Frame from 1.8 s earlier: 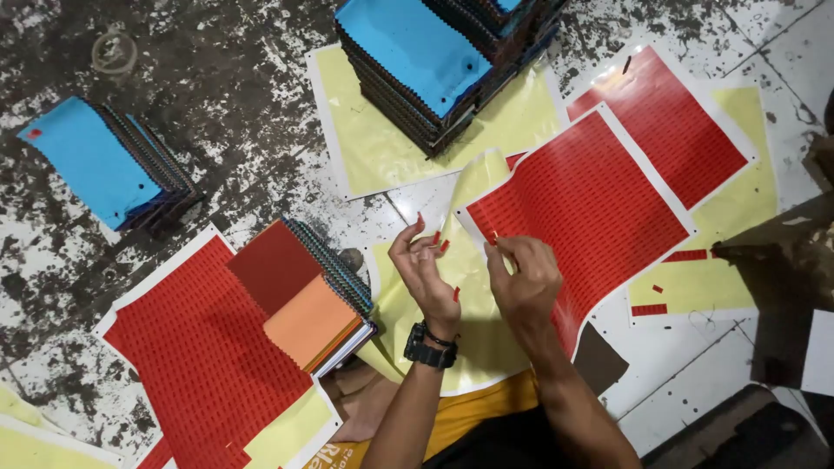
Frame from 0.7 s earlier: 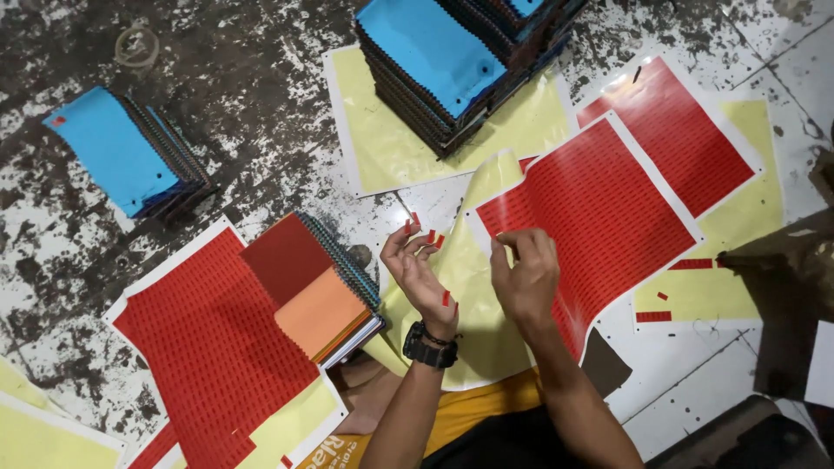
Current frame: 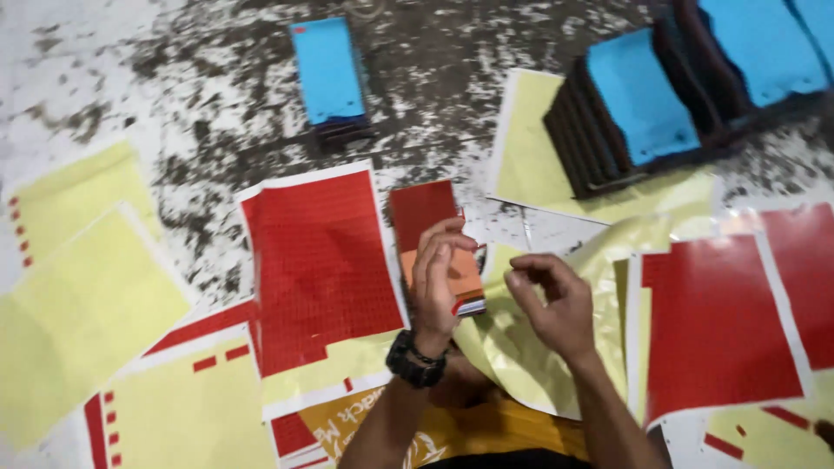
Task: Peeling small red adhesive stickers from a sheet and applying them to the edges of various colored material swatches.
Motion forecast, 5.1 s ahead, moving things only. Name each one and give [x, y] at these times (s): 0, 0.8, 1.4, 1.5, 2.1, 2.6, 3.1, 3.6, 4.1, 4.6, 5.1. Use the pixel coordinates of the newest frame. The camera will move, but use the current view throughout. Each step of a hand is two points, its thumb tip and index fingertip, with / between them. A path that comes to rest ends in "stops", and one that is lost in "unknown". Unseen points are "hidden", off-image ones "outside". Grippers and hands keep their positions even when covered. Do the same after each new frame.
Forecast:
multicolored fabric swatch book: [430, 241] [430, 241] [446, 255] stops
small red sticker: [493, 234] [419, 239] [409, 202] [408, 201] [405, 199] hidden hidden hidden hidden hidden hidden
left hand: [441, 246]/[471, 245] [382, 232]/[406, 238] [384, 220]/[390, 211] [385, 220]/[395, 205] [376, 219]/[379, 189] [382, 223]/[384, 192] [376, 223]/[385, 197] [383, 223]/[398, 203] [366, 218]/[364, 189] [383, 215]/[391, 188] [377, 219]/[388, 201]
right hand: [507, 279]/[514, 259] [432, 243]/[429, 241] [418, 203]/[414, 204] [419, 203]/[414, 203] [418, 200]/[416, 193] [407, 209]/[404, 200] [415, 202]/[412, 202] [422, 203]/[415, 185] [410, 196]/[422, 201] [407, 215]/[405, 210] [417, 204]/[415, 205]

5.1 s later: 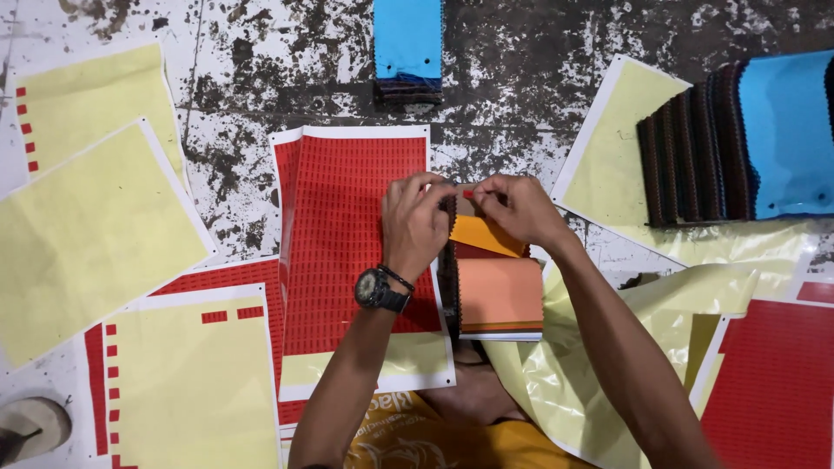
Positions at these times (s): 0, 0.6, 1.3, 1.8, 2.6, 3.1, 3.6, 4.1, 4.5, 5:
small red sticker: hidden hidden [469, 209] [474, 196] [471, 191] hidden hidden hidden hidden hidden
small red sticker: hidden hidden [440, 241] hidden hidden [441, 229] [470, 202] [466, 198] [471, 193] hidden
left hand: [433, 210]/[451, 193] [447, 201]/[461, 194] [446, 207]/[454, 176] [440, 207]/[457, 185] [444, 210]/[462, 197] [450, 183]/[461, 168] [431, 183]/[436, 174] [450, 211]/[466, 200] [446, 213]/[467, 197] [433, 202]/[441, 186]
right hand: [481, 201]/[476, 201] [481, 198]/[479, 185] [481, 216]/[477, 206] [482, 198]/[479, 199] [484, 198]/[481, 187] [469, 240]/[465, 231] [481, 211]/[475, 205] [476, 207]/[475, 203] [483, 200]/[483, 191] [483, 208]/[485, 209]

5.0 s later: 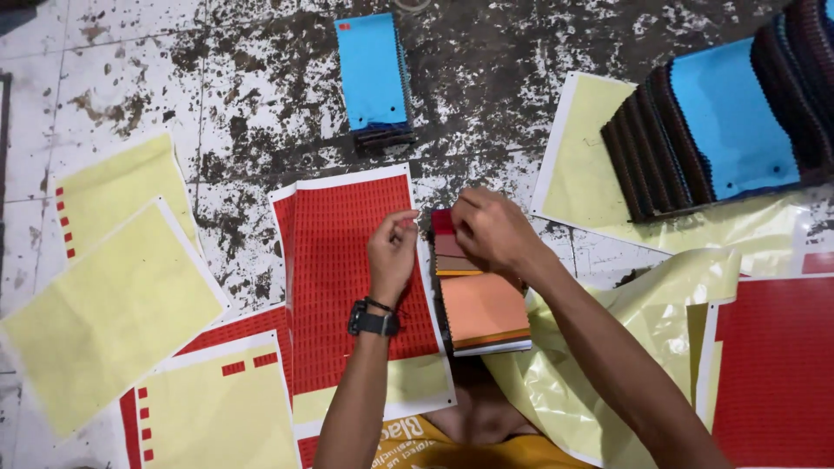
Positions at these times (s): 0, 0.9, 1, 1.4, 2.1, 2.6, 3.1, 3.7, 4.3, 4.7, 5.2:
small red sticker: hidden hidden hidden hidden hidden [436, 259] [448, 220] [453, 218] hidden hidden hidden
left hand: [411, 230]/[416, 215] [418, 223]/[418, 203] [423, 226]/[423, 203] [440, 222]/[426, 203] [404, 213]/[415, 207] [406, 197]/[428, 192] [416, 234]/[424, 225] [429, 238]/[445, 224] [422, 232]/[433, 221] [433, 229]/[446, 232] [431, 225]/[436, 244]
right hand: [460, 229]/[461, 229] [457, 225]/[452, 223] [458, 223]/[451, 223] [455, 228]/[452, 223] [457, 260]/[456, 247] [446, 259]/[441, 259] [460, 223]/[456, 217] [468, 223]/[459, 199] [477, 261]/[476, 251] [475, 275]/[466, 244] [474, 249]/[458, 219]

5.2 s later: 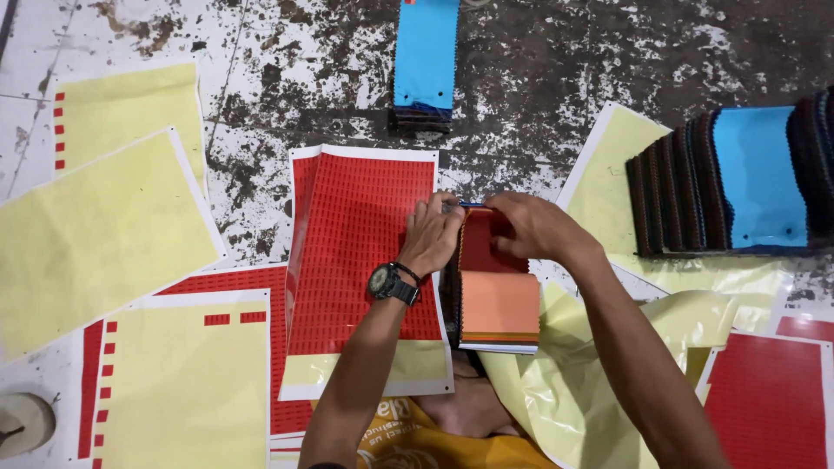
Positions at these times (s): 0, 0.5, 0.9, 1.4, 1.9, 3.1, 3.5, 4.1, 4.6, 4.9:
red sticker sheet: [766, 401] [766, 401] [766, 401] [799, 446] [827, 440] stops
small red sticker: hidden hidden hidden hidden hidden [691, 377] [712, 347] [705, 327] [667, 308] [699, 313]
small red sticker: hidden hidden hidden hidden hidden hidden [686, 383] [705, 345] [667, 322] [700, 319]
small red sticker: hidden hidden hidden hidden hidden hidden hidden [677, 379] [693, 358] [705, 342]
left hand: [459, 212]/[457, 232] [463, 227]/[475, 226] [471, 229]/[473, 219] [686, 400]/[726, 394] [674, 385]/[699, 368] [708, 395]/[711, 354] [708, 386]/[697, 341] [699, 388]/[696, 327] [660, 361]/[658, 309] [691, 381]/[695, 317]
right hand: [495, 244]/[485, 213] [499, 336]/[487, 311] [490, 353]/[487, 309] [719, 397]/[725, 385] [683, 372]/[697, 375] [683, 387]/[695, 380] [688, 399]/[687, 377] [677, 390]/[684, 382] [691, 364]/[704, 366] [678, 384]/[686, 374]

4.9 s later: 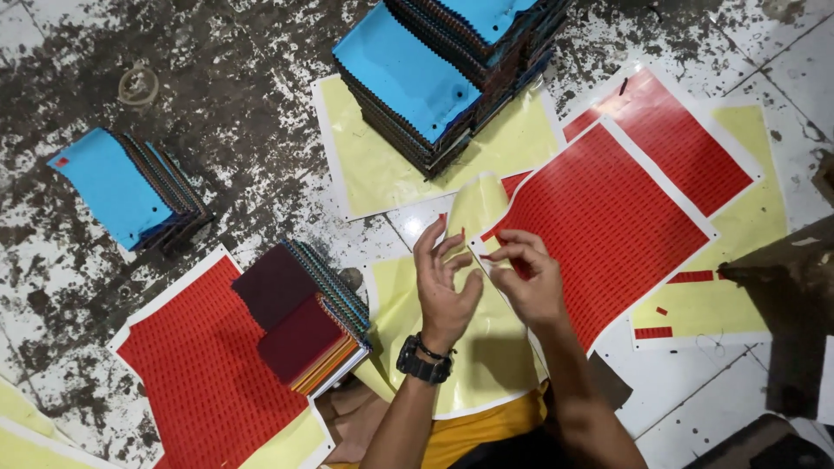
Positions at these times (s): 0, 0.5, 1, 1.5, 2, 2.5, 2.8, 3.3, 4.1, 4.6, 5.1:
multicolored fabric swatch book: [298, 317] [298, 317] [298, 317] [298, 317] [298, 317] [318, 303] stops
small red sticker: [442, 218] [415, 223] [339, 256] [242, 370] [244, 285] [251, 276] [256, 275] [249, 277] hidden hidden hidden
small red sticker: [446, 221] [426, 224] [352, 244] [195, 346] hidden hidden hidden hidden [253, 275] [256, 276] [248, 279]
small red sticker: [463, 234] [443, 238] [384, 249] hidden hidden hidden hidden hidden hidden hidden hidden
small red sticker: [485, 257] [459, 259] [406, 267] hidden hidden hidden hidden hidden hidden hidden hidden
left hand: [479, 271]/[441, 223] [461, 265]/[422, 229] [359, 282]/[348, 262] [205, 378]/[242, 368] [229, 329]/[219, 315] [236, 303]/[238, 289] [241, 302]/[245, 288] [224, 309]/[211, 291] [225, 310]/[205, 283] [235, 297]/[246, 284] [219, 318]/[200, 294]
right hand: [492, 271]/[492, 258] [485, 242]/[492, 236] [403, 331]/[409, 321] [259, 363]/[250, 360] [247, 282]/[248, 281] [260, 269]/[265, 268] [271, 268]/[263, 257] [253, 265]/[261, 266] [262, 272]/[262, 271] [272, 278]/[271, 269] [256, 265]/[265, 266]

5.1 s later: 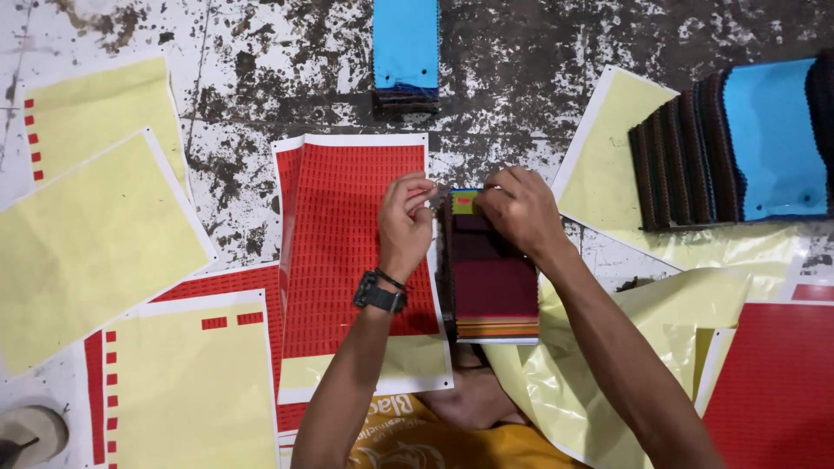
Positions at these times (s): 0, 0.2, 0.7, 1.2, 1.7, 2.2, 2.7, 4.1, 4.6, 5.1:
small red sticker: hidden hidden [450, 211] [467, 200] [466, 203] [465, 201] hidden hidden hidden hidden
small red sticker: hidden hidden hidden hidden hidden hidden hidden hidden [460, 232] [469, 207]
left hand: [420, 214]/[431, 185] [417, 211]/[427, 186] [429, 204]/[438, 181] [432, 212]/[444, 190] [442, 209]/[456, 206] [422, 216]/[435, 191] [447, 213]/[449, 182] [433, 219]/[449, 203] [461, 181]/[479, 176] [430, 198]/[435, 189]
right hand: [480, 195]/[486, 202] [473, 205]/[474, 196] [474, 227]/[472, 215] [479, 207]/[475, 207] [474, 216]/[472, 208] [485, 195]/[486, 205] [474, 220]/[470, 214] [492, 198]/[496, 208] [469, 239]/[460, 235] [482, 212]/[478, 215]

